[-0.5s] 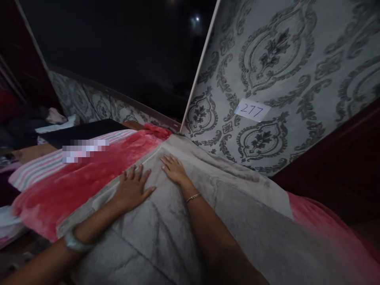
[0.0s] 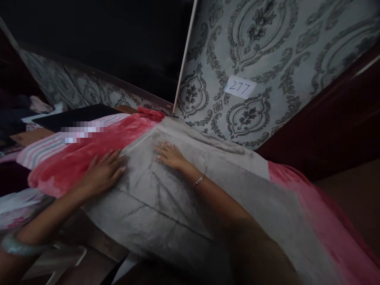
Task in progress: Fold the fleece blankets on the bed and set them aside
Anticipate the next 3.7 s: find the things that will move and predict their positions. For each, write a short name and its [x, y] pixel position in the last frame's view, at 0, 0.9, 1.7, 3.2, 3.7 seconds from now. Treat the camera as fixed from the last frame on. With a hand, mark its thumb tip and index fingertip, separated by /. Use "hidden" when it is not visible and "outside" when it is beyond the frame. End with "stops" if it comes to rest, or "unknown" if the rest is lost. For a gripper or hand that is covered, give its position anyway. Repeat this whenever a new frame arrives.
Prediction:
left hand: [126, 166]/[129, 156] [184, 161]/[186, 154] [215, 172]/[216, 164] [230, 177]/[231, 170] [227, 177]/[230, 170]
right hand: [156, 157]/[154, 148] [201, 204]/[194, 186] [228, 221]/[222, 199] [289, 229]/[296, 213] [311, 267]/[327, 264]

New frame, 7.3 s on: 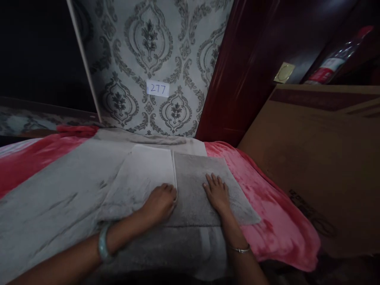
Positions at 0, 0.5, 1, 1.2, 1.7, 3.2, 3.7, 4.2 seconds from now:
small gray fleece blanket: [177, 188] [174, 185] [170, 186] [171, 185] [170, 185] [182, 188] [177, 185] [177, 185]
left hand: [172, 199]/[174, 197] [161, 209]/[166, 202] [155, 209]/[165, 204] [154, 210]/[165, 206] [154, 209]/[165, 206] [172, 211]/[181, 209] [157, 177]/[161, 167] [159, 172]/[163, 165]
right hand: [204, 184]/[206, 175] [186, 171]/[182, 166] [171, 158]/[171, 157] [177, 158]/[174, 159] [171, 159]/[171, 160] [183, 161]/[185, 156] [155, 193]/[159, 175] [169, 212]/[166, 198]

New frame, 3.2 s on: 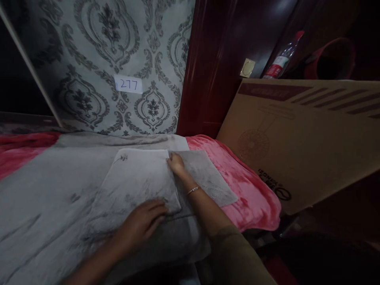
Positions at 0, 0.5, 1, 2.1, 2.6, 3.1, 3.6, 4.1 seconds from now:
small gray fleece blanket: [165, 186] [159, 184] [159, 184] [157, 182] [148, 185] [144, 184] stops
left hand: [157, 211]/[167, 206] [139, 180]/[143, 170] [142, 175]/[145, 167] [170, 174]/[173, 167] [142, 156]/[146, 159] [137, 163]/[140, 157] [135, 164]/[138, 159] [136, 166]/[137, 160]
right hand: [166, 160]/[167, 154] [138, 197]/[142, 178] [155, 212]/[151, 200] [219, 172]/[218, 166] [128, 218]/[121, 208] [121, 214]/[123, 212] [121, 219]/[122, 218] [120, 221]/[120, 218]

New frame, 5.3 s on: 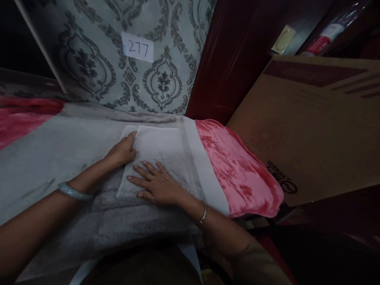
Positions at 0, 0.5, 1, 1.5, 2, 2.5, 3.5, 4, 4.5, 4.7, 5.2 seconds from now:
left hand: [134, 149]/[134, 131] [166, 157]/[171, 148] [154, 137]/[154, 130] [178, 156]/[184, 154] [171, 141]/[175, 136] [166, 132]/[165, 125] [146, 204]/[156, 180] [132, 208]/[142, 198] [129, 210]/[142, 198] [128, 209]/[140, 199] [127, 209]/[139, 198]
right hand: [135, 198]/[127, 180] [133, 199]/[124, 183] [134, 198]/[125, 183] [147, 194]/[139, 180] [146, 207]/[135, 187] [147, 207]/[137, 190] [155, 150]/[150, 142] [135, 178]/[123, 170] [139, 149]/[134, 140] [142, 140]/[138, 131] [150, 153]/[145, 141]

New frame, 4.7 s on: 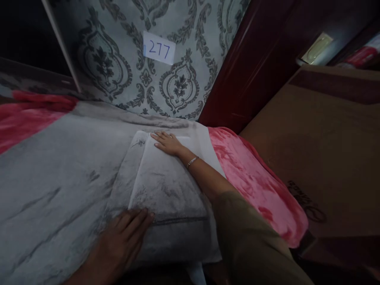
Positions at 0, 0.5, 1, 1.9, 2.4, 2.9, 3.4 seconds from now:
left hand: [139, 230]/[153, 218] [137, 229]/[152, 217] [175, 228]/[186, 215] [166, 235]/[184, 219] [147, 222]/[158, 203] [144, 221]/[157, 204] [126, 204]/[145, 186]
right hand: [154, 145]/[150, 135] [164, 162]/[159, 148] [172, 192]/[163, 175] [164, 156]/[162, 143] [152, 151]/[148, 141] [156, 137]/[158, 131] [139, 217]/[128, 199]

